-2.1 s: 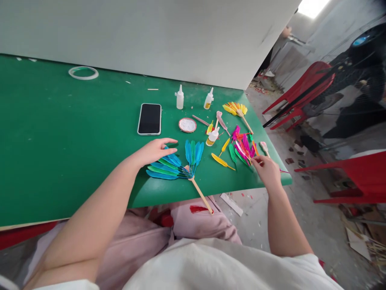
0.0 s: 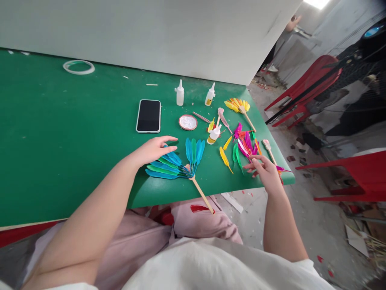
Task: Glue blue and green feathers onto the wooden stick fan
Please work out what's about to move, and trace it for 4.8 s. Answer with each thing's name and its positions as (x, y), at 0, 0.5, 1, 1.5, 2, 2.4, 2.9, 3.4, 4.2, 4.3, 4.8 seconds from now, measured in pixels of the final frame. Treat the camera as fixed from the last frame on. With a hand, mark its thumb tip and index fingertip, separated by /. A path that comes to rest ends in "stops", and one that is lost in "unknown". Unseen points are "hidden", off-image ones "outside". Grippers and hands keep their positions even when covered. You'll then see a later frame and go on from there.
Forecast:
green feather: (235, 155) (233, 153) (234, 144) (187, 158) (184, 147) stops
left hand: (177, 148)/(178, 141) (177, 148)/(177, 141) (176, 147)/(177, 139) (192, 156)/(192, 133) (190, 152)/(186, 131) (190, 152)/(187, 133) (187, 150)/(184, 132) (186, 150)/(184, 132) (173, 143)/(171, 133) (176, 148)/(174, 136) (185, 148)/(183, 134)
right hand: (252, 159)/(249, 158) (230, 152)/(231, 142) (237, 135)/(240, 133) (184, 146)/(187, 143) (200, 167)/(197, 157) (198, 176)/(187, 170) (196, 178)/(186, 171) (200, 176)/(189, 170) (197, 178)/(186, 172) stops

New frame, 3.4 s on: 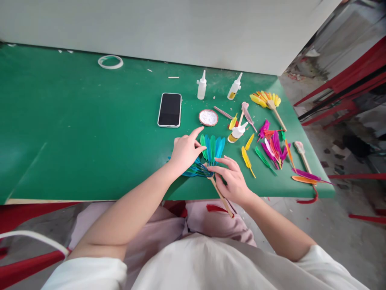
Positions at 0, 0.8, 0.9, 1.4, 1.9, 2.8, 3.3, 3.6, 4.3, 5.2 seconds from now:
blue and green feather fan with wooden handle: (203, 165) (204, 165) (205, 165) (207, 165) (208, 165) (203, 153) stops
green feather: (203, 144) (203, 146) (203, 146) (202, 145) (202, 144) (200, 183) (205, 184) (208, 180) (205, 168) (208, 181)
glue bottle with yellow label: (236, 134) (236, 134) (236, 134) (236, 134) (236, 134) (246, 119) (241, 116) (245, 129) (234, 127) (224, 129)
left hand: (206, 147)/(205, 128) (193, 139)/(190, 128) (195, 144)/(194, 132) (205, 145)/(203, 129) (204, 144)/(205, 127) (203, 172)/(219, 167) (206, 174)/(218, 170) (211, 173)/(220, 169) (207, 170)/(217, 167) (207, 171)/(213, 169)
right hand: (219, 176)/(208, 169) (216, 178)/(205, 171) (216, 177)/(206, 171) (215, 177)/(206, 171) (215, 177)/(206, 170) (239, 121)/(239, 115) (239, 119)/(242, 114) (248, 113)/(242, 123) (260, 109)/(225, 122) (239, 124)/(215, 127)

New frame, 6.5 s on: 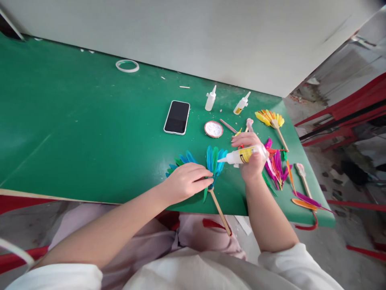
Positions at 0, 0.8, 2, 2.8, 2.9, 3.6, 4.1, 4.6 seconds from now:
green feather: (206, 193) (210, 203) (213, 210) stops
glue bottle with yellow label: (244, 155) (239, 146) (238, 152) (236, 153) (236, 153) (236, 152) (237, 152) (241, 160)
left hand: (207, 182)/(212, 182) (210, 188)/(216, 187) (214, 198)/(222, 197) stops
right hand: (256, 153)/(234, 147) (230, 137)/(231, 142) (246, 132)/(230, 142) (247, 134)/(232, 135) (247, 134)/(230, 141) (247, 134)/(230, 148) (250, 134)/(231, 148) (255, 149)/(233, 157)

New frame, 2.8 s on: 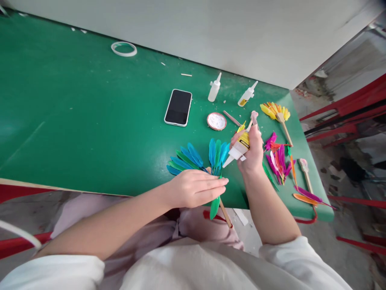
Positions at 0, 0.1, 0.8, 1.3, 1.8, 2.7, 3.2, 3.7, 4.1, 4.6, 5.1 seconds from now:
green feather: (215, 205) (215, 206) (215, 206) (215, 208) (214, 206) (214, 205) (213, 208) (212, 206) (186, 183) (216, 201) (218, 205)
glue bottle with yellow label: (241, 146) (241, 146) (241, 145) (242, 145) (247, 153) (244, 154) (250, 146) (260, 152) (258, 128) (274, 155) (269, 166)
left hand: (217, 193)/(226, 191) (218, 193)/(225, 192) (217, 194)/(225, 192) (217, 196)/(225, 194) (217, 193)/(225, 192) (217, 192)/(224, 191) (217, 198)/(226, 197) (219, 196)/(224, 196) (203, 164)/(213, 160) (218, 192)/(224, 193) (218, 194)/(225, 194)
right hand: (255, 126)/(237, 127) (254, 126)/(235, 134) (255, 126)/(235, 140) (258, 125)/(236, 141) (264, 141)/(238, 151) (255, 143)/(235, 152) (265, 130)/(243, 142) (293, 142)/(251, 147) (266, 120)/(259, 122) (288, 142)/(272, 146) (268, 160)/(263, 155)

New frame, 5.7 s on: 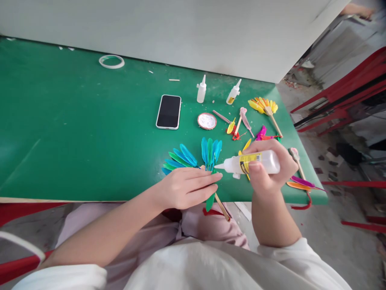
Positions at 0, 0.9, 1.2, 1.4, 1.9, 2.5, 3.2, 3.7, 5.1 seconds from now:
green feather: (210, 200) (197, 137) (199, 146) (199, 146) (200, 147) (200, 149) stops
glue bottle with yellow label: (250, 164) (248, 140) (239, 149) stops
left hand: (209, 192)/(216, 192) (201, 137)/(195, 142) (201, 148)/(201, 132) (201, 149)/(201, 130) (202, 150)/(202, 132) (203, 151)/(204, 136) (204, 142)/(204, 130) (205, 144)/(208, 129) (200, 147)/(203, 132)
right hand: (249, 162)/(246, 156) (244, 144)/(246, 141) (230, 153)/(239, 146) (229, 153)/(238, 144) (229, 175)/(231, 168) (216, 182)/(206, 177) (215, 183)/(206, 179) (215, 183)/(207, 179) (211, 183)/(203, 177)

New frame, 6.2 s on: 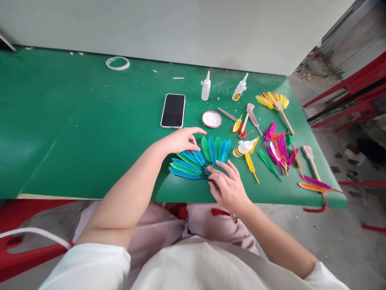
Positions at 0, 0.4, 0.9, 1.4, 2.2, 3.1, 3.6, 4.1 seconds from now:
blue and green feather fan with wooden handle: (205, 166) (205, 166) (206, 165) (210, 165) (191, 136) (194, 142) stops
green feather: (206, 148) (206, 149) (208, 148) (213, 147) (182, 111) (194, 116) stops
left hand: (202, 151)/(207, 135) (197, 152)/(202, 134) (198, 153)/(205, 136) (203, 146)/(204, 133) (196, 146)/(198, 147) (196, 152)/(197, 154) (194, 152)/(197, 151) (195, 153)/(195, 154)
right hand: (212, 183)/(209, 181) (211, 183)/(209, 181) (211, 182)/(209, 179) (215, 181)/(222, 190) (234, 108)/(242, 97) (217, 127)/(220, 110) (215, 134)/(217, 111) (214, 133)/(217, 112)

